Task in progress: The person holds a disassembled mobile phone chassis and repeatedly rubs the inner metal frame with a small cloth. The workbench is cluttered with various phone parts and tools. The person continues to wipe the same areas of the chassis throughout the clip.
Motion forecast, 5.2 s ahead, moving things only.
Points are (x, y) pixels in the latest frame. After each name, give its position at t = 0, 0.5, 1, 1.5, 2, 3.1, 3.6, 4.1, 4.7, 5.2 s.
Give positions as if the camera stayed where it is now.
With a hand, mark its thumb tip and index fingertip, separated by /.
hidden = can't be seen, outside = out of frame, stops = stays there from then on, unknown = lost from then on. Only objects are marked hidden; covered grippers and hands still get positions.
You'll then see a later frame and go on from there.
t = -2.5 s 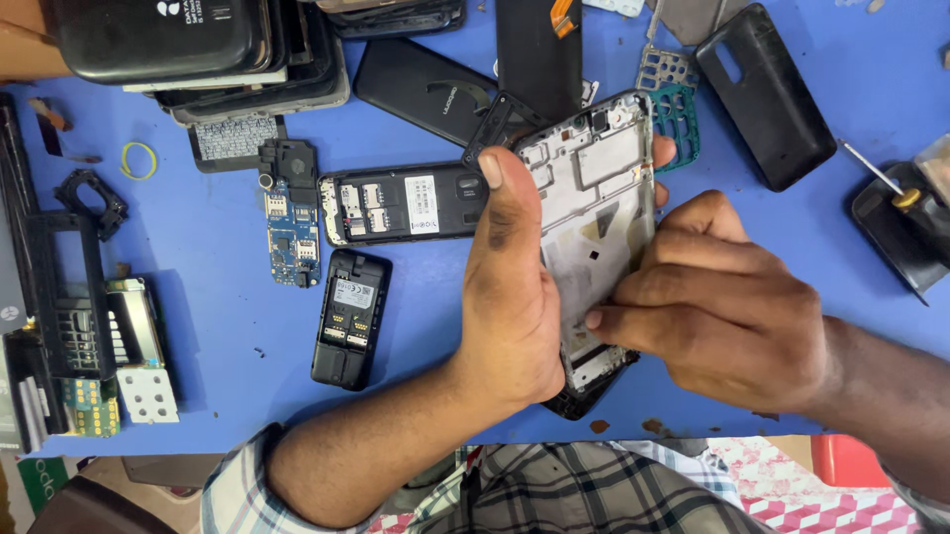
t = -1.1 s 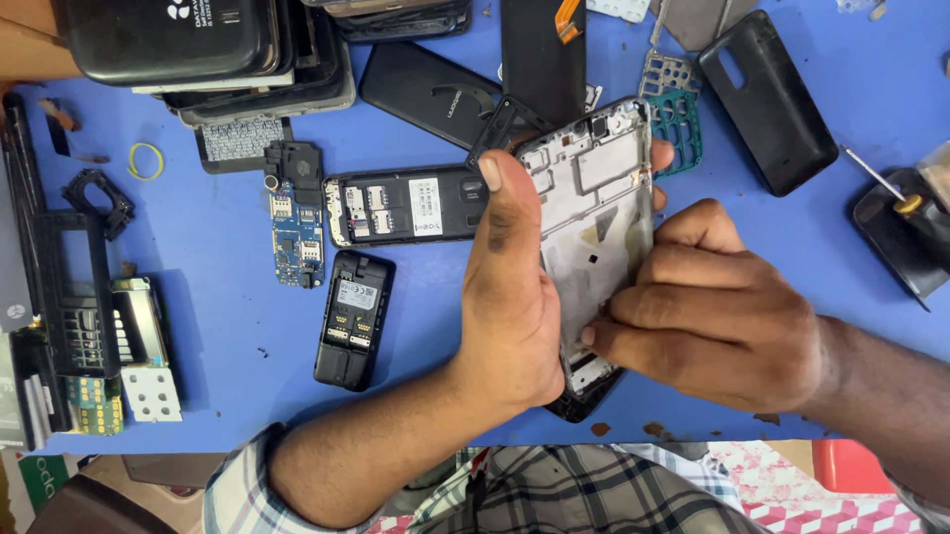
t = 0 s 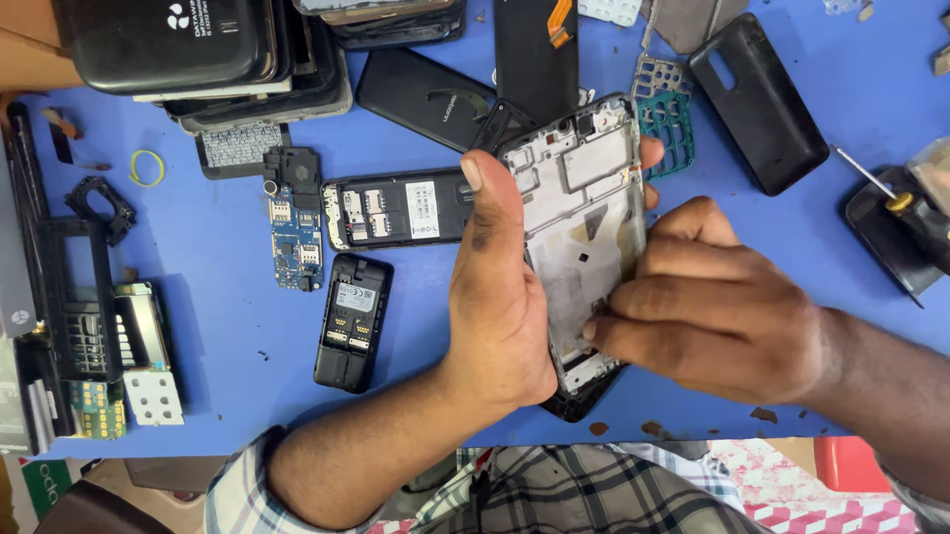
right hand: (610, 349)/(605, 335) (613, 304)/(605, 306) (616, 308)/(618, 303) (607, 347)/(600, 330) (621, 344)/(605, 322) (624, 323)/(605, 317) (613, 345)/(600, 331) (606, 366)/(595, 338) (592, 356)/(587, 341) (592, 360)/(588, 344)

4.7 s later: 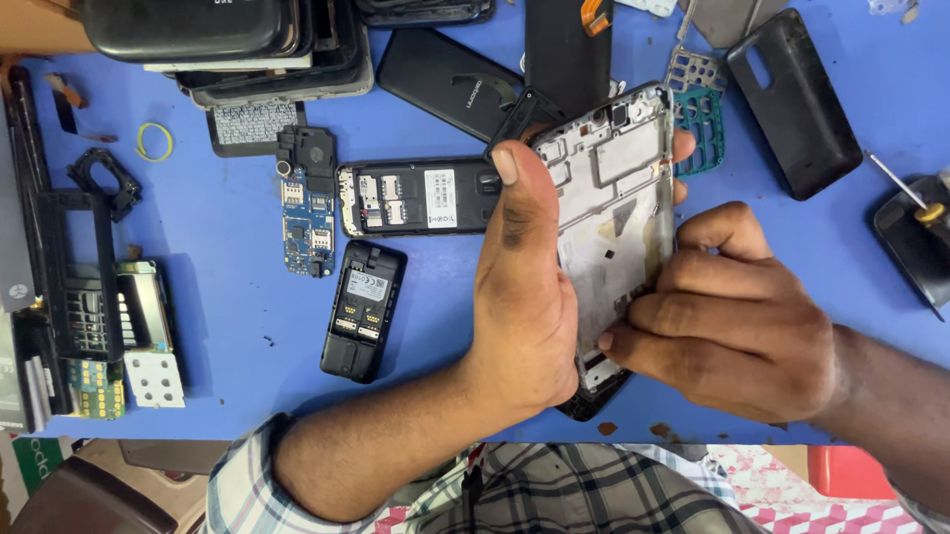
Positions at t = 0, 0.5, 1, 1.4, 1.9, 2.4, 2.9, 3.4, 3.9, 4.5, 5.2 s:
right hand: (616, 356)/(613, 340) (616, 360)/(614, 344) (615, 333)/(611, 332) (620, 377)/(613, 359) (619, 368)/(620, 357) (618, 369)/(615, 357) (616, 364)/(614, 348) (613, 364)/(607, 344) (613, 363)/(613, 340) (611, 351)/(614, 337) (620, 359)/(609, 333)

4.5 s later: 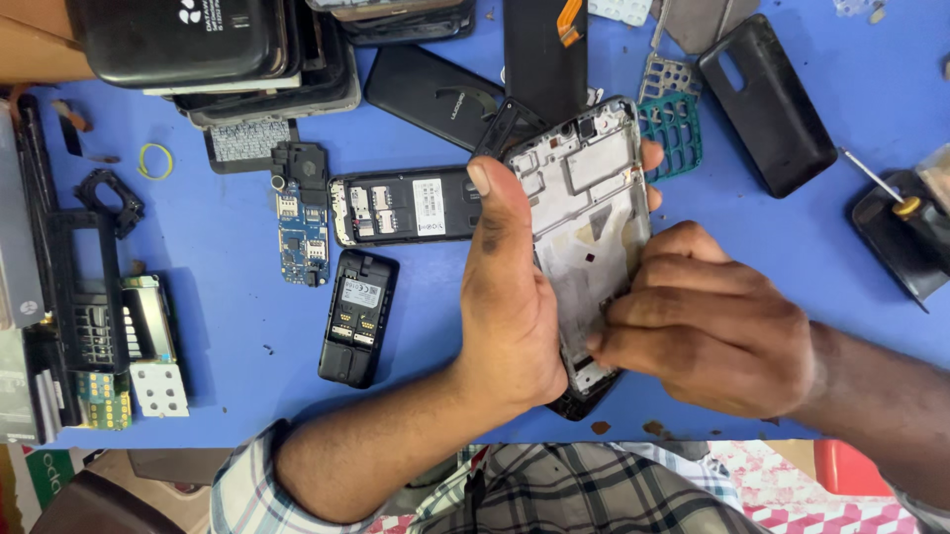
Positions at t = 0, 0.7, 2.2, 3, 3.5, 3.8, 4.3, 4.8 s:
phone chassis with silver inner frame: (583, 245) (587, 246) (587, 244) (592, 247) (591, 249) (594, 247) (593, 241) (572, 204)
left hand: (469, 175)/(619, 163) (475, 179)/(613, 163) (460, 178)/(617, 162) (463, 181)/(631, 181) (462, 180)/(632, 190) (463, 181)/(638, 190) (456, 181)/(639, 182) (450, 194)/(564, 121)
right hand: (593, 347)/(594, 333) (603, 355)/(590, 330) (610, 358)/(601, 336) (599, 354)/(597, 336) (611, 360)/(603, 339) (602, 362)/(600, 354) (641, 361)/(628, 335) (636, 327)/(611, 299)

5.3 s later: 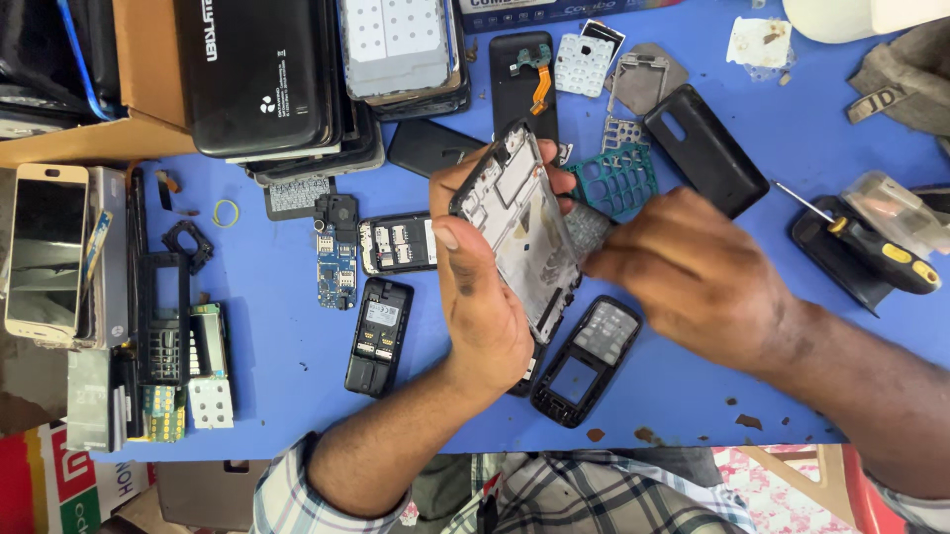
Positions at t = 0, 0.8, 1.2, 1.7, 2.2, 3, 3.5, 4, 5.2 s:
phone chassis with silver inner frame: (520, 230) (704, 361) (687, 315) (658, 302) (536, 213) (516, 214) (541, 237) (543, 240) (491, 210)
left hand: (440, 238)/(509, 173) (755, 453)/(771, 312) (754, 409)/(787, 303) (737, 419)/(770, 290) (401, 206)/(524, 110) (383, 180)/(523, 121) (402, 178)/(572, 153) (425, 178)/(584, 157) (375, 253)/(472, 137)
right hand: (628, 281)/(596, 266) (744, 154)/(745, 142) (753, 129)/(764, 126) (738, 143)/(750, 140) (705, 176)/(669, 179) (660, 220)/(652, 215) (647, 219)/(644, 202) (636, 242)/(641, 227) (668, 190)/(649, 160)

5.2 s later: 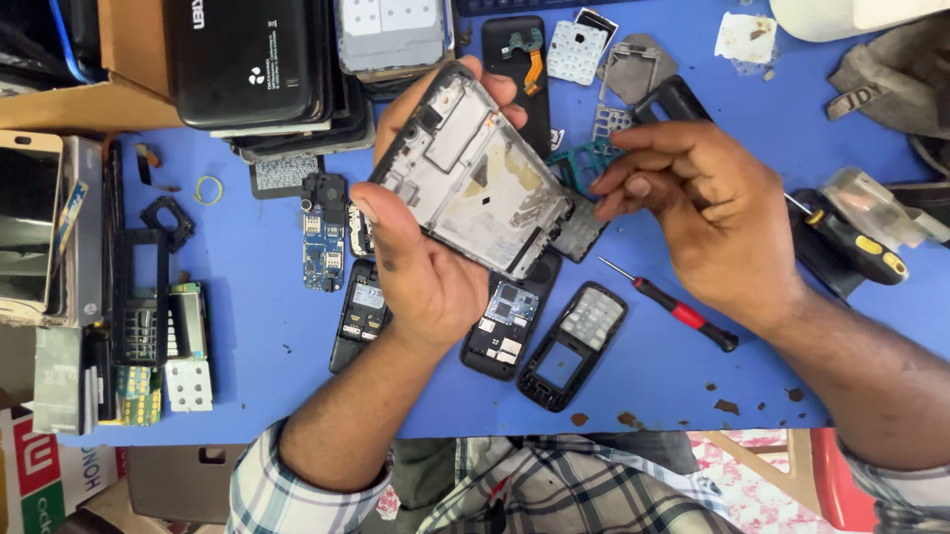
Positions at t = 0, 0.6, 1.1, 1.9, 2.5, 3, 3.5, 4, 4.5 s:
phone chassis with silver inner frame: (469, 174) (481, 192) (486, 188) (478, 181) (478, 184) (498, 178) (609, 142) (663, 248) (628, 198)
left hand: (350, 205)/(452, 105) (329, 158)/(472, 135) (338, 154)/(483, 133) (335, 159)/(469, 133) (339, 151)/(475, 130) (369, 127)/(481, 100) (521, 140)/(516, 90) (638, 283)/(646, 222) (632, 232)/(646, 177)
right hand: (640, 174)/(622, 144) (656, 171)/(631, 182) (663, 158)/(614, 166) (670, 170)/(643, 184) (677, 169)/(621, 163) (644, 204)/(631, 215) (701, 172)/(681, 169) (710, 197)/(721, 194) (815, 150)/(800, 128)

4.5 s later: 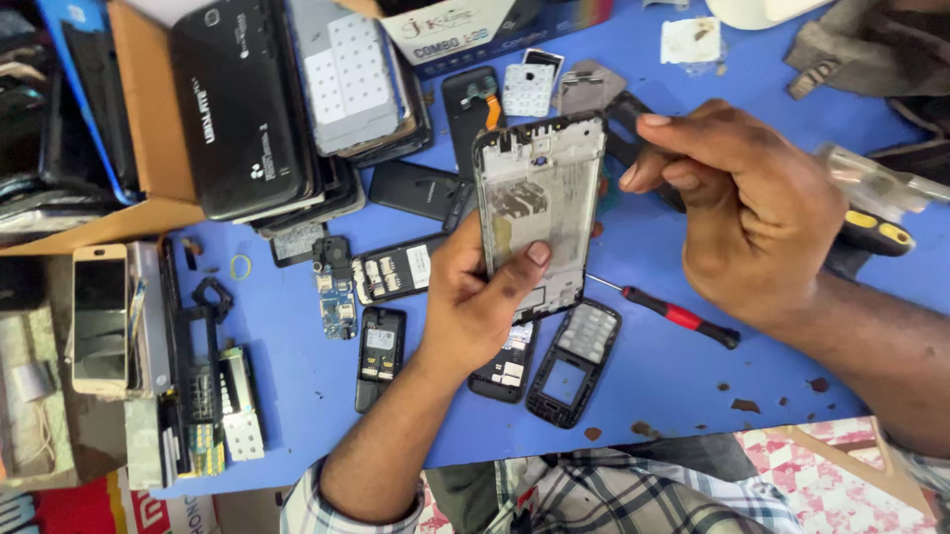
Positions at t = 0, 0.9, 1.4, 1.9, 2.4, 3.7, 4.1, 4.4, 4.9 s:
phone chassis with silver inner frame: (539, 217) (542, 227) (533, 238) (551, 236) (545, 242) (552, 246) (553, 248) stops
left hand: (544, 247)/(556, 194) (542, 242)/(521, 230) (544, 241)/(515, 248) (566, 243)/(563, 187) (567, 246)/(564, 185) (574, 249)/(575, 194) (577, 250)/(577, 197) (578, 250)/(579, 196) (580, 257)/(581, 199)
right hand: (680, 148)/(655, 133) (587, 201)/(598, 185) (581, 204)/(584, 189) (588, 200)/(598, 186) (584, 206)/(588, 202) (593, 211)/(599, 198) (598, 213)/(597, 203) (582, 227)/(582, 220) (601, 229)/(597, 222)

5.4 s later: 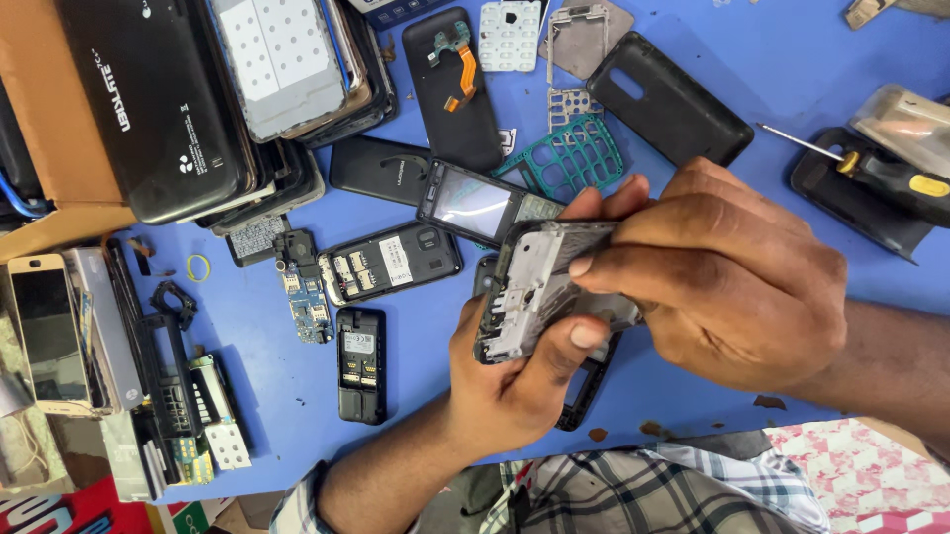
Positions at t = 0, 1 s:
left hand: (595, 322)/(583, 216) (514, 372)/(506, 290)
right hand: (610, 251)/(595, 257) (595, 282)/(581, 280)

